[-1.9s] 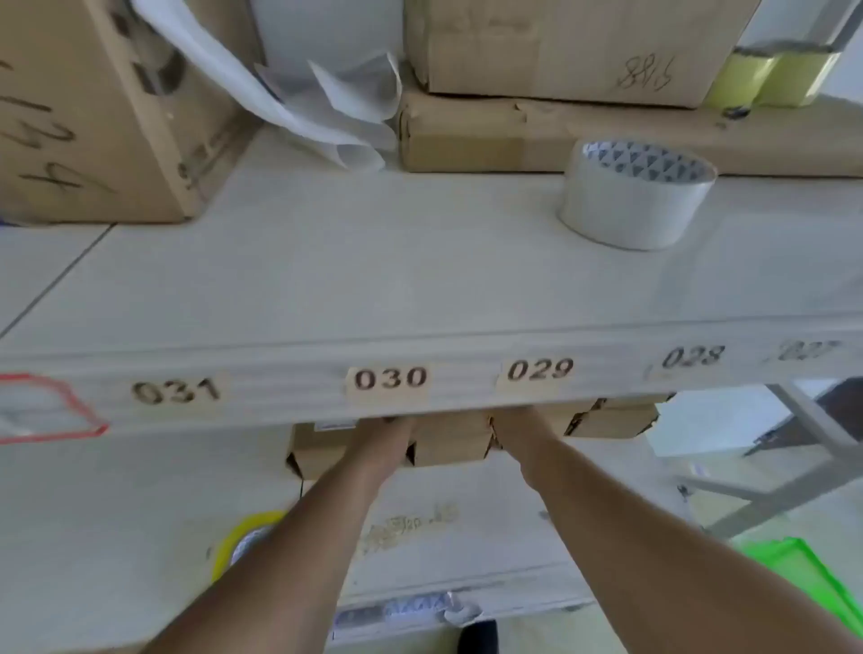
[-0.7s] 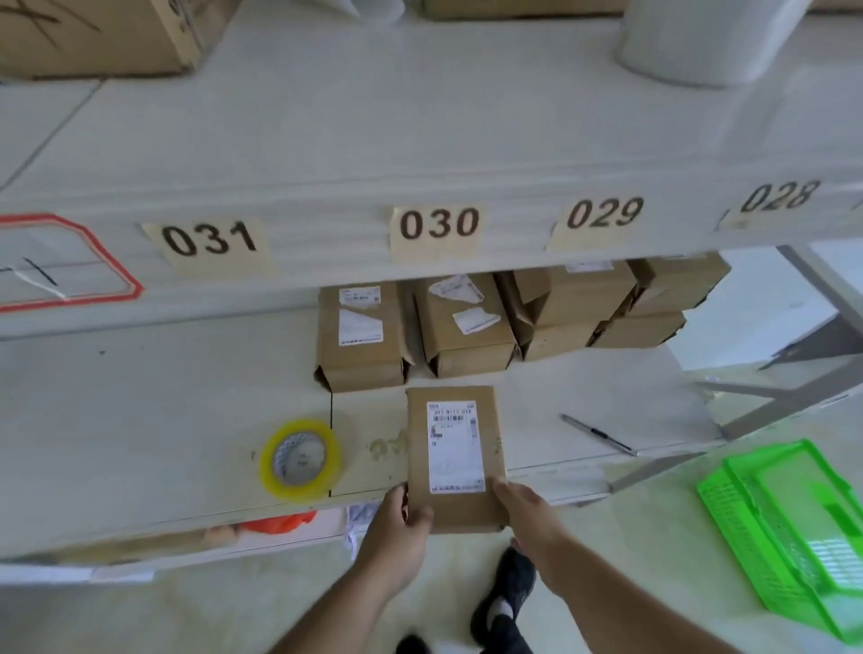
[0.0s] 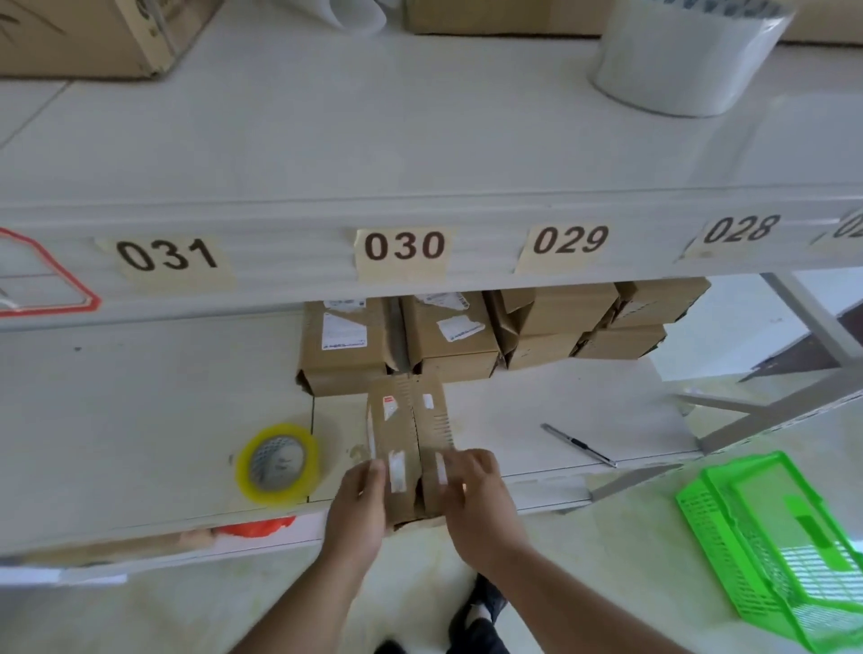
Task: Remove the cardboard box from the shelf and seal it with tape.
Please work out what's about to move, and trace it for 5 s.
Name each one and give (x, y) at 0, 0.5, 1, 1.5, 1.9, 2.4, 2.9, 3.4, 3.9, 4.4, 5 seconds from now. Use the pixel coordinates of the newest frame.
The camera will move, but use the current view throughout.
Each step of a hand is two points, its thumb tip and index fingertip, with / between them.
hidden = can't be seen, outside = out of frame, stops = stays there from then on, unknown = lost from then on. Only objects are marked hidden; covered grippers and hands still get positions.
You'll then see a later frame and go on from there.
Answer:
yellow tape roll: (278, 464) (278, 464) (278, 464) (272, 459) (296, 452) (334, 466) (357, 497) (430, 448) (526, 434) (509, 429) (492, 433)
left hand: (376, 458)/(383, 465) (402, 454)/(381, 422) (396, 472)/(388, 464) (333, 478)/(311, 459) (306, 468)/(302, 463) (341, 464)/(318, 394) (326, 449)/(332, 468) (335, 422)/(348, 430) (332, 440)/(344, 447) (336, 442)/(348, 447) (341, 452)/(350, 456)
right hand: (449, 483)/(438, 450) (441, 464)/(451, 447) (437, 492)/(466, 445) (461, 490)/(483, 463) (462, 456)/(467, 428) (344, 501)/(380, 500) (364, 511)/(373, 463) (414, 431)/(472, 432) (474, 406)/(534, 417) (469, 419)/(521, 424) (462, 430)/(516, 433)

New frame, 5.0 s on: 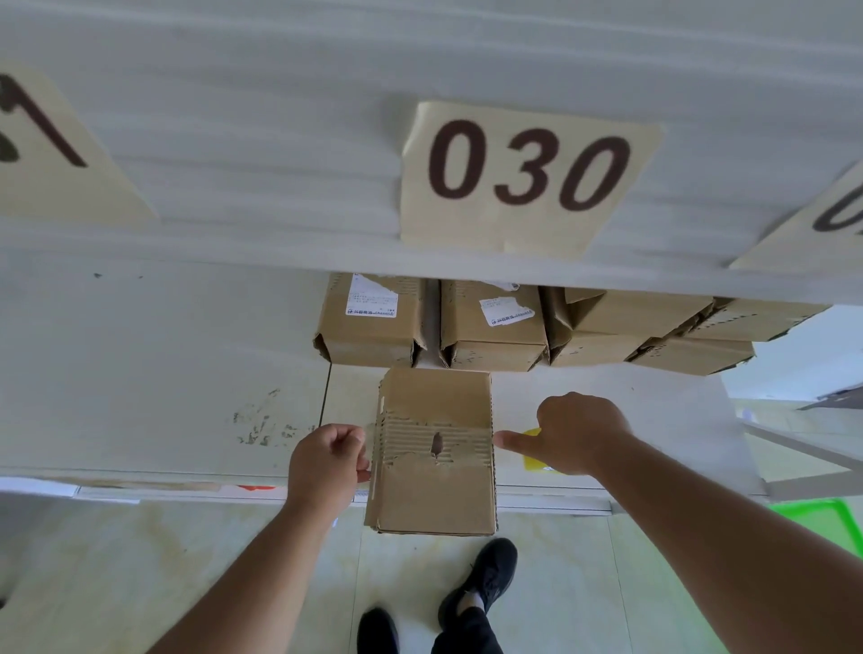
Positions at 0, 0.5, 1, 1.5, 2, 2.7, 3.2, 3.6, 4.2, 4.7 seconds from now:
small cardboard box with torn patch: (433, 452) (435, 449) (448, 451) (433, 443) (367, 464) (350, 470) (367, 453) (368, 450) (383, 424) (385, 467)
yellow tape roll: (535, 450) (535, 461) (543, 463) (520, 451) (436, 421) (424, 421) (476, 445) (463, 447) (458, 448) (439, 426)
left hand: (353, 433)/(363, 440) (378, 433)/(379, 434) (405, 451)/(408, 455) (369, 441)/(385, 437) (376, 453)/(376, 412) (354, 448)/(342, 396) (356, 447)/(346, 395) (362, 446)/(349, 397) (431, 492)/(409, 424) (389, 461)/(377, 407)
right hand: (495, 433)/(556, 446) (494, 434)/(551, 453) (496, 432)/(554, 455) (487, 425)/(533, 448) (384, 405)/(438, 409) (369, 397)/(422, 408) (434, 421)/(475, 407) (430, 428)/(475, 423) (427, 431)/(475, 430) (428, 403)/(438, 412)

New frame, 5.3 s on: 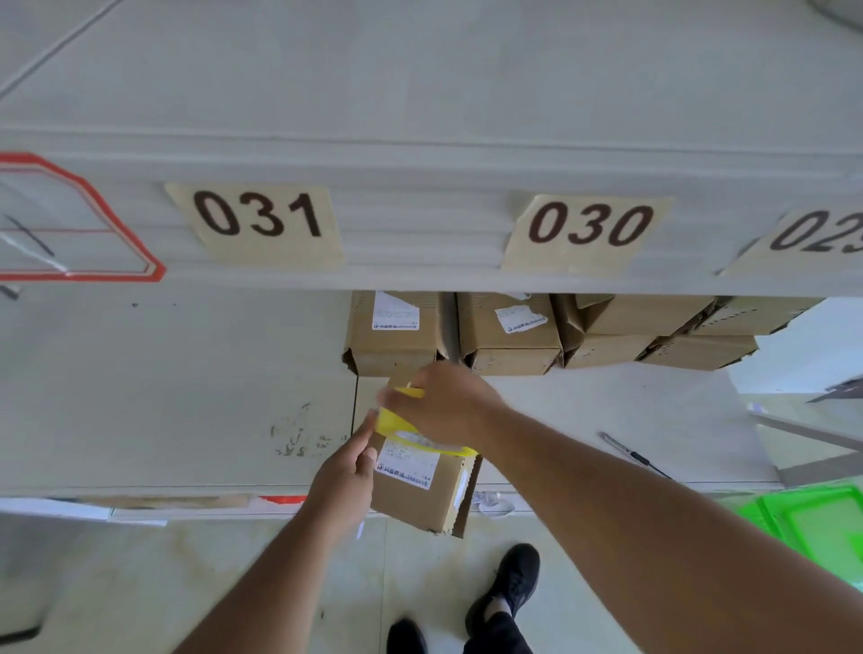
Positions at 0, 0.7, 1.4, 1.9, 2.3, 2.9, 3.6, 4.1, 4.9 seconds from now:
small cardboard box with torn patch: (423, 469) (434, 452) (437, 441) (449, 468) (444, 478) (450, 446) (450, 446) (457, 445) (459, 452)
yellow tape roll: (421, 426) (518, 483) (512, 492) (460, 423) (443, 428) (552, 461) (527, 483) (519, 457) (465, 420)
left hand: (369, 445)/(376, 414) (377, 440)/(384, 405) (483, 483)/(431, 410) (432, 463)/(435, 421) (452, 465)/(422, 432) (473, 489)/(396, 418) (473, 485)/(396, 404) (458, 465)/(428, 392) (414, 415)/(429, 394)
right hand: (385, 389)/(428, 415) (473, 437)/(511, 446) (471, 448)/(499, 443) (419, 402)/(441, 411) (405, 405)/(420, 405) (488, 423)/(526, 427) (486, 446)/(522, 452) (490, 426)/(507, 433) (465, 430)/(467, 434)

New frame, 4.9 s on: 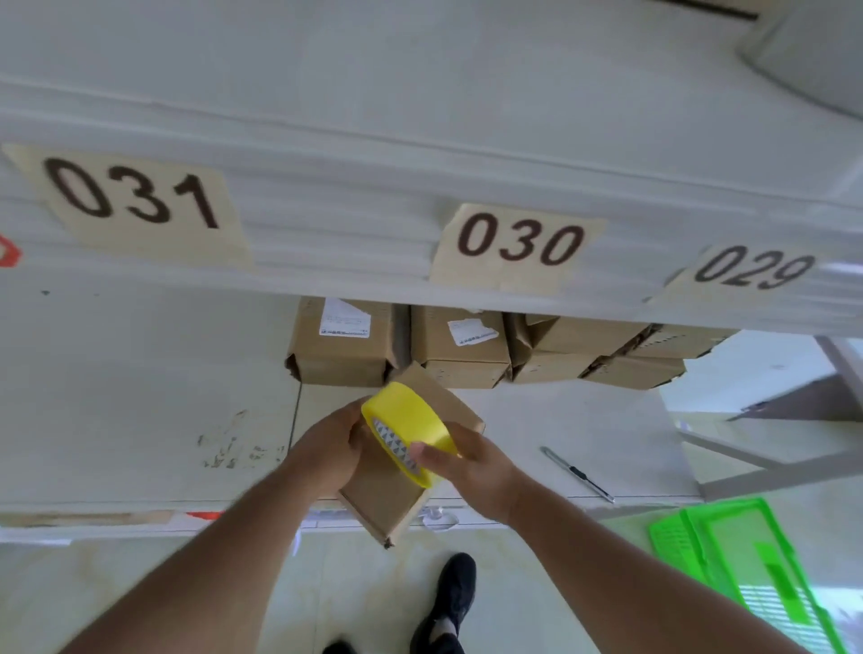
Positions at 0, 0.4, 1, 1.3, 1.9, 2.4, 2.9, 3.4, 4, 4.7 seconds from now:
small cardboard box with torn patch: (405, 465) (410, 454) (431, 453) (424, 462) (439, 439) (454, 448) (456, 457) stops
yellow tape roll: (410, 433) (423, 431) (422, 435) (399, 450) (406, 460) (407, 460) (398, 468) (398, 468) (392, 474) (392, 473)
pen: (577, 473) (577, 473) (577, 473) (577, 473) (577, 473) (577, 473) (570, 466) (500, 433) (525, 451) (551, 469)
left hand: (359, 426)/(377, 404) (432, 405)/(427, 437) (440, 421)/(438, 439) (420, 398)/(411, 461) (437, 404)/(420, 403) (465, 426)/(437, 432) (458, 420)/(438, 431) (455, 424)/(440, 430) (445, 427)/(435, 434) (443, 424)/(434, 434)
right hand: (409, 444)/(413, 447) (411, 458)/(411, 448) (423, 515)/(449, 483) (402, 520)/(447, 424) (416, 502)/(474, 415) (414, 507)/(479, 416) (590, 466)/(596, 457) (519, 441)/(519, 444) (468, 446)/(463, 448) (460, 399)/(464, 387)

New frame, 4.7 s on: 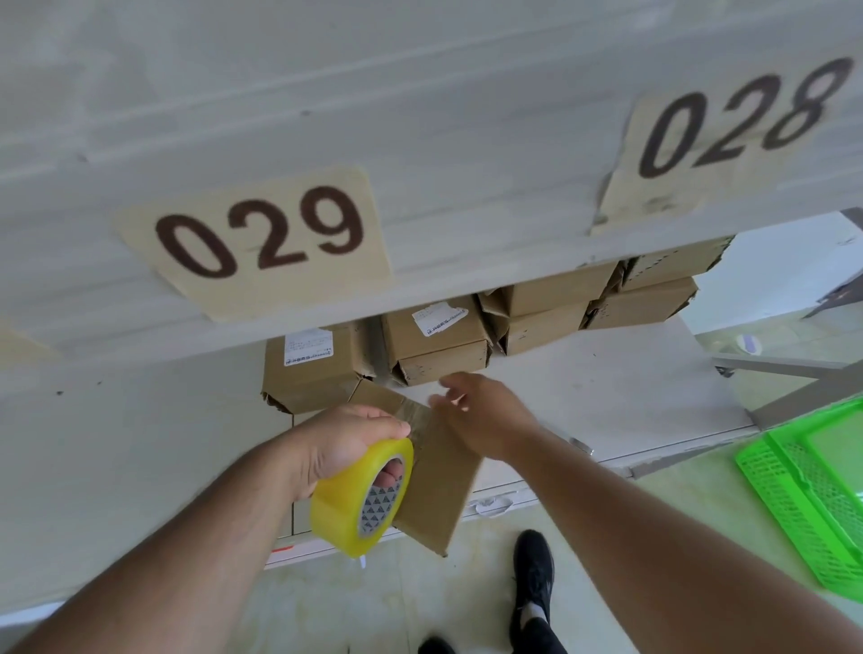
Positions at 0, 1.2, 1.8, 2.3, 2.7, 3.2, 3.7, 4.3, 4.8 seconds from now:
small cardboard box with torn patch: (425, 465) (407, 451) (394, 486) stops
yellow tape roll: (363, 495) (281, 536) (258, 622) outside outside outside outside outside outside
left hand: (406, 431)/(405, 442) (281, 451)/(287, 453) (250, 560)/(181, 479) (188, 629)/(135, 568) (219, 632)/(175, 573) outside (202, 637)/(210, 548) outside/(214, 557) (229, 647)/(241, 575)
right hand: (430, 395)/(440, 379) (435, 526)/(415, 473) (228, 579)/(263, 581) outside outside/(204, 627) outside outside outside outside

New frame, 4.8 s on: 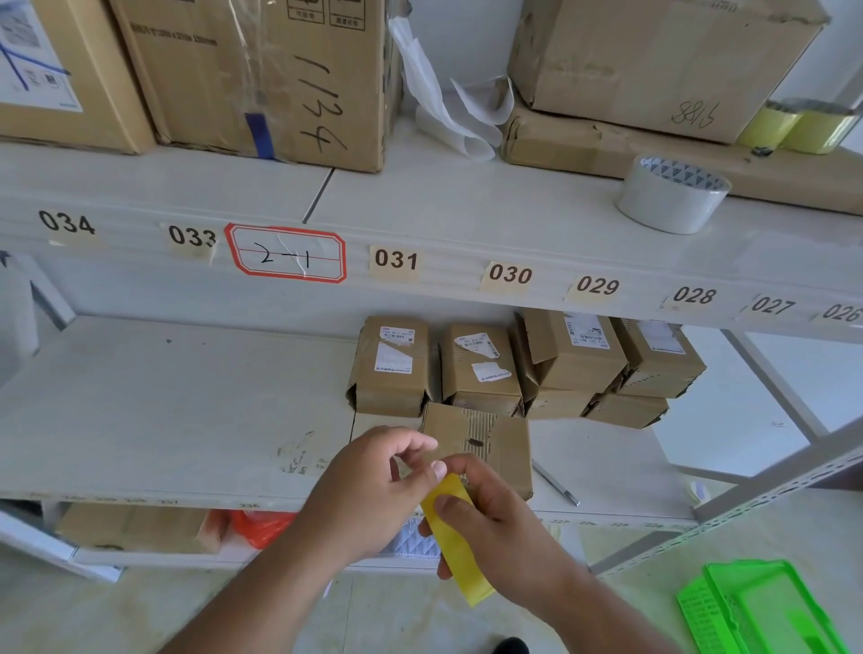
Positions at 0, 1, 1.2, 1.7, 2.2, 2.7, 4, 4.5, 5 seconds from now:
small cardboard box with torn patch: (477, 448) (477, 448) (477, 448) (477, 448) (477, 448) (477, 448) (470, 453) (457, 446) (445, 459)
yellow tape roll: (457, 538) (451, 534) (451, 534) (446, 532) (444, 523) (440, 519) (330, 451) stops
left hand: (439, 458)/(435, 436) (427, 450)/(421, 451) (425, 450)/(420, 459) (414, 448)/(418, 468) (424, 453)/(428, 450) (400, 461)/(445, 513) (435, 452)/(410, 423) (426, 466)/(434, 482) (426, 465)/(431, 484)
right hand: (438, 496)/(425, 481) (432, 490)/(421, 477) (433, 490)/(421, 474) (434, 499)/(420, 477) (444, 520)/(434, 455) (442, 524)/(435, 465) (498, 488)/(508, 503) (443, 487)/(436, 463) (457, 433)/(476, 415)

